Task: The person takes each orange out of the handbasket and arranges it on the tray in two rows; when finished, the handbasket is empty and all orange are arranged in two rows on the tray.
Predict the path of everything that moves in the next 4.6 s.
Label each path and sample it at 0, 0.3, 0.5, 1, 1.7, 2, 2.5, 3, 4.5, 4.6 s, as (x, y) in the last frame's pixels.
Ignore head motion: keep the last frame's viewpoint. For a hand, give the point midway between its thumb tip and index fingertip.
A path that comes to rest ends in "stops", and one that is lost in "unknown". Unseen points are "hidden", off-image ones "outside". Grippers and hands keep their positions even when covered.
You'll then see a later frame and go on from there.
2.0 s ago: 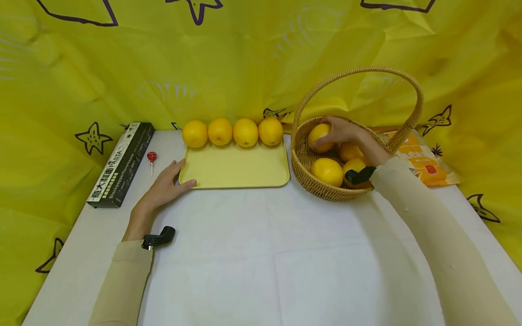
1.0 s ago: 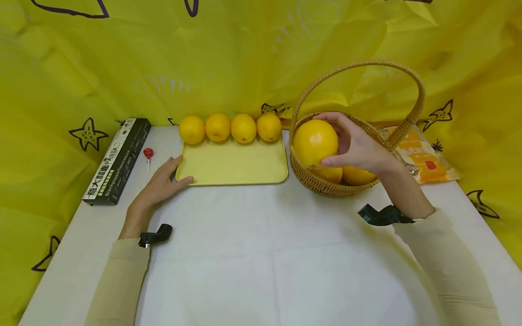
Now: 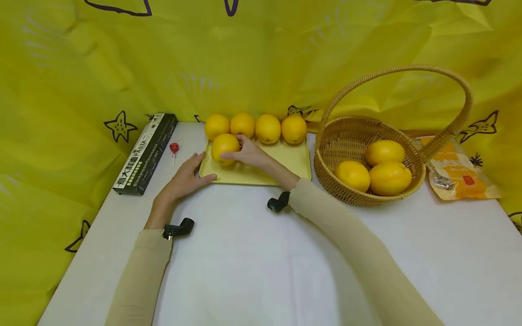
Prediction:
orange: (226, 149) (217, 151) (214, 152) stops
orange: (352, 177) (352, 177) (352, 177) (352, 177) (352, 177) (352, 177) (352, 177) (352, 177) (354, 170) (357, 166)
right hand: (231, 145) (223, 148) (219, 148) (217, 147) (231, 153) (274, 166) (377, 150) (356, 158) (351, 166) (356, 161)

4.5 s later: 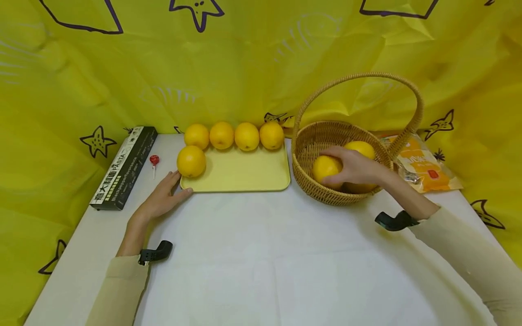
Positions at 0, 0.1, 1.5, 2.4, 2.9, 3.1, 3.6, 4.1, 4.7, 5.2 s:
orange: (328, 170) (330, 167) (243, 161) (218, 158) stops
right hand: (326, 166) (329, 161) (244, 153) (216, 151) (217, 153) (216, 152) (217, 151) (283, 181) (358, 168) (363, 168)

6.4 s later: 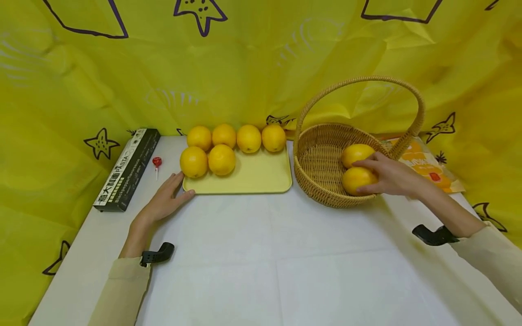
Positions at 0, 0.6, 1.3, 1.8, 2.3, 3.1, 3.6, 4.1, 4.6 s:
orange: (360, 180) (357, 173) (328, 178) (306, 180) (267, 169) (249, 157) stops
right hand: (359, 179) (358, 169) (336, 170) (314, 173) (275, 156) (256, 145) (254, 150) (252, 154) (253, 156)

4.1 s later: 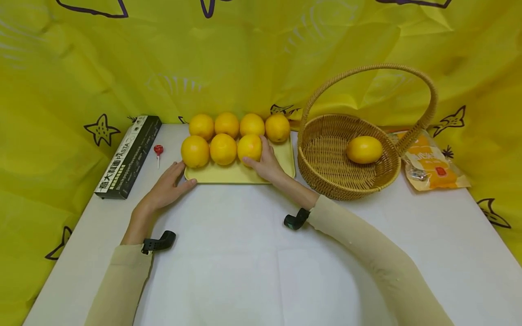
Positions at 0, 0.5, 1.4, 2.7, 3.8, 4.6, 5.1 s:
orange: (364, 149) (364, 149) (364, 149) (364, 149) (365, 150) (367, 160) (363, 158)
right hand: (256, 145) (256, 147) (326, 187) (357, 113) (356, 136) (352, 154) (353, 154)

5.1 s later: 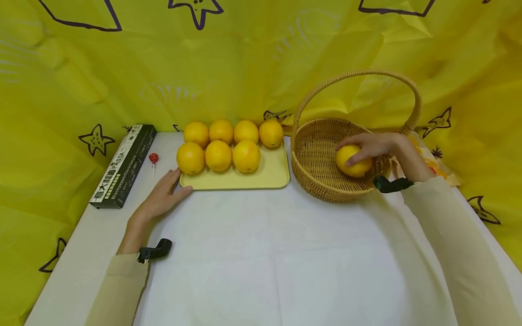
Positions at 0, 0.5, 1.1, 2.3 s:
orange: (353, 160) (312, 171) (272, 162) (271, 154)
right hand: (344, 156) (312, 159) (267, 156) (277, 137)

